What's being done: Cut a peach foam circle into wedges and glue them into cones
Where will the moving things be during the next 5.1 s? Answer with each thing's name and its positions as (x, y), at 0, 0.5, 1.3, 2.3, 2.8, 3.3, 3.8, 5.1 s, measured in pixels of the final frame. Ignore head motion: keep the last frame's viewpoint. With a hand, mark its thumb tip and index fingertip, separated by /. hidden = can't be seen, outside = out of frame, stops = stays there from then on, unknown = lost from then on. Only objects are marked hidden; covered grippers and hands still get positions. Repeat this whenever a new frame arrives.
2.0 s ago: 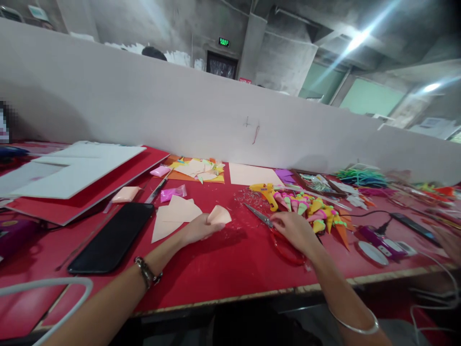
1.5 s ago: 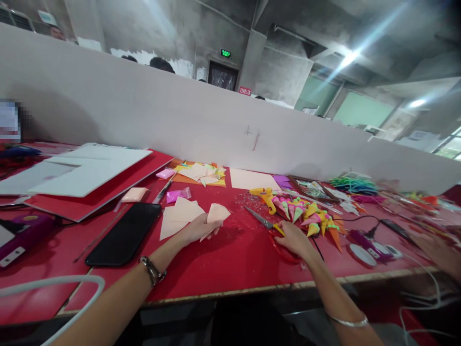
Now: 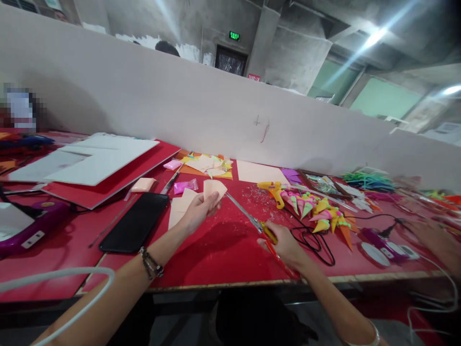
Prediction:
scissors with yellow and red handles: (261, 230) (260, 227) (258, 225) (258, 224) (256, 225) (252, 227) (270, 223) (273, 222)
peach foam wedge: (214, 191) (217, 195) (222, 201) (225, 205) (226, 207) (218, 212) (206, 198) (206, 196)
left hand: (218, 192)/(214, 206) (221, 196)/(220, 211) (225, 200)/(222, 219) (228, 205)/(224, 223) (232, 213)/(232, 221) (228, 204)/(230, 209) (210, 191)/(209, 201) (218, 200)/(212, 184)
right hand: (258, 239)/(268, 239) (258, 242)/(259, 230) (257, 238)/(261, 233) (257, 239)/(263, 235) (254, 237)/(263, 238) (250, 237)/(260, 239) (269, 229)/(277, 227) (213, 171)/(208, 172)

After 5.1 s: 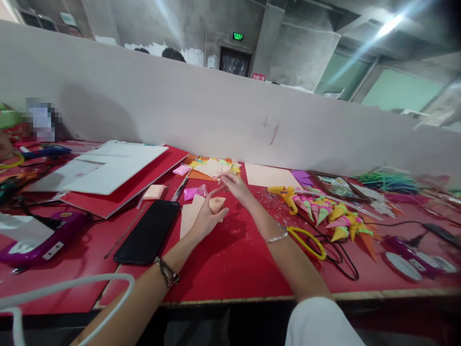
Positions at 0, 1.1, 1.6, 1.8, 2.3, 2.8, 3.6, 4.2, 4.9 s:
peach foam wedge: (217, 204) (228, 228) (206, 207) (205, 207) (224, 203) (223, 212) (237, 250) (246, 242) (246, 241)
peach foam wedge: (189, 219) (189, 219) (191, 223) (191, 222) (195, 220) (194, 221) (199, 217) stops
left hand: (230, 208)/(222, 191) (229, 234)/(225, 218) (189, 204)/(179, 194) (184, 203)/(175, 192) (196, 213)/(191, 195) (223, 223)/(225, 212) (224, 249)/(242, 239) (241, 257)/(243, 255) (241, 254)/(244, 250)
right hand: (223, 178)/(218, 178) (230, 231)/(225, 234) (208, 215)/(215, 199) (210, 215)/(215, 205) (231, 207)/(234, 190) (232, 231)/(242, 194) (259, 250)/(247, 246) (263, 254)/(259, 255) (265, 251)/(262, 253)

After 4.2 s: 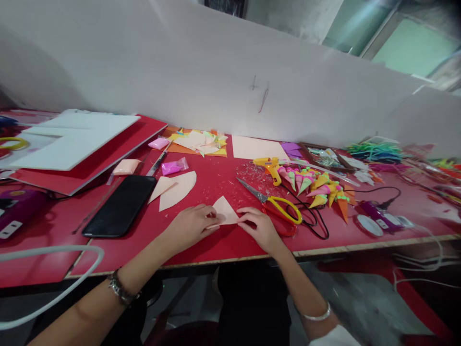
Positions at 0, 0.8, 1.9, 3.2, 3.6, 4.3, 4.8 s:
left hand: (218, 226)/(221, 224) (218, 224)/(223, 220) (215, 221)/(200, 227) (216, 223)/(200, 227) (210, 220)/(198, 227) (215, 225)/(208, 227) (213, 219)/(200, 226)

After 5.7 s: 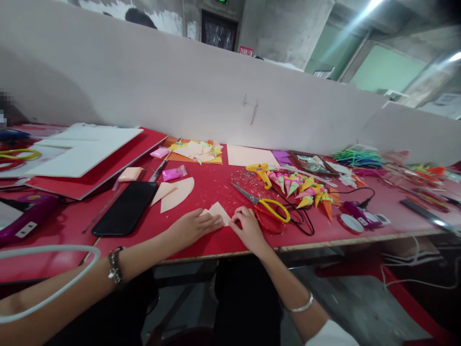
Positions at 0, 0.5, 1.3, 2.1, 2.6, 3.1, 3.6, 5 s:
peach foam wedge: (218, 214) (214, 216) (214, 221) (216, 220) (217, 220) (219, 218) (218, 217) (212, 230)
left hand: (201, 226)/(223, 227) (174, 230)/(201, 229) (206, 230)/(205, 227) (211, 226)/(199, 231) (204, 229)/(194, 230) (216, 237)/(233, 233) (184, 225)/(206, 223) (205, 253)/(208, 237)
right hand: (231, 221)/(232, 223) (235, 221)/(232, 221) (228, 231)/(228, 234) (230, 227)/(230, 231) (234, 227)/(234, 228) (234, 227)/(233, 227) (234, 228)/(233, 228) (215, 246)/(211, 242)

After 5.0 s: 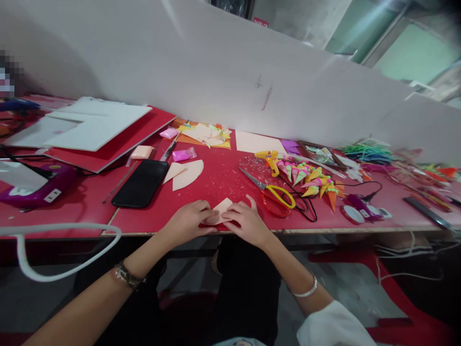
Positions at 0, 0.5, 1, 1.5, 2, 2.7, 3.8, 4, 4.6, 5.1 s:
yellow hot glue gun: (269, 159) (269, 159) (269, 159) (269, 159) (269, 159) (269, 159) (269, 159) (269, 159) (269, 158) (274, 149)
peach foam wedge: (222, 210) (220, 209) (219, 209) (221, 208) (221, 206) (222, 209) (223, 210) (224, 215) (215, 185) (217, 186)
left hand: (215, 228)/(217, 215) (211, 216)/(201, 220) (209, 216)/(195, 220) (206, 216)/(218, 211) (203, 217)/(217, 211) (202, 219)/(217, 209) (212, 242)/(222, 216) (215, 245)/(228, 220) (213, 202)/(220, 191) (211, 202)/(219, 190)
right hand: (225, 223)/(221, 220) (221, 212)/(230, 215) (222, 208)/(229, 214) (225, 207)/(228, 205) (216, 230)/(206, 220) (238, 222)/(230, 215) (232, 208)/(227, 211) (235, 206)/(230, 209) (270, 172)/(277, 165) (274, 158)/(278, 156)

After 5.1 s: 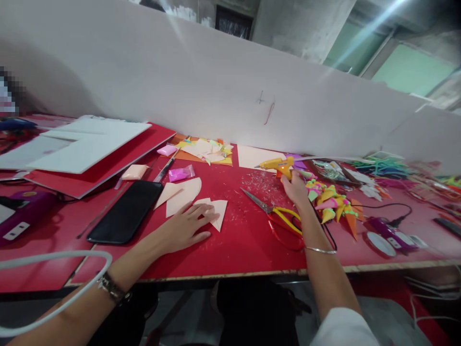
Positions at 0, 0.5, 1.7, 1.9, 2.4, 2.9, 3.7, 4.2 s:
yellow hot glue gun: (281, 166) (241, 196) (238, 203) (238, 203) (238, 202) (240, 200) (242, 196) (244, 192)
right hand: (281, 177)/(285, 173) (245, 209)/(249, 194) (246, 211)/(246, 201) (246, 211)/(247, 201) (247, 210)/(247, 201) (247, 207)/(249, 200) (251, 203)/(250, 193) (252, 199)/(252, 191)

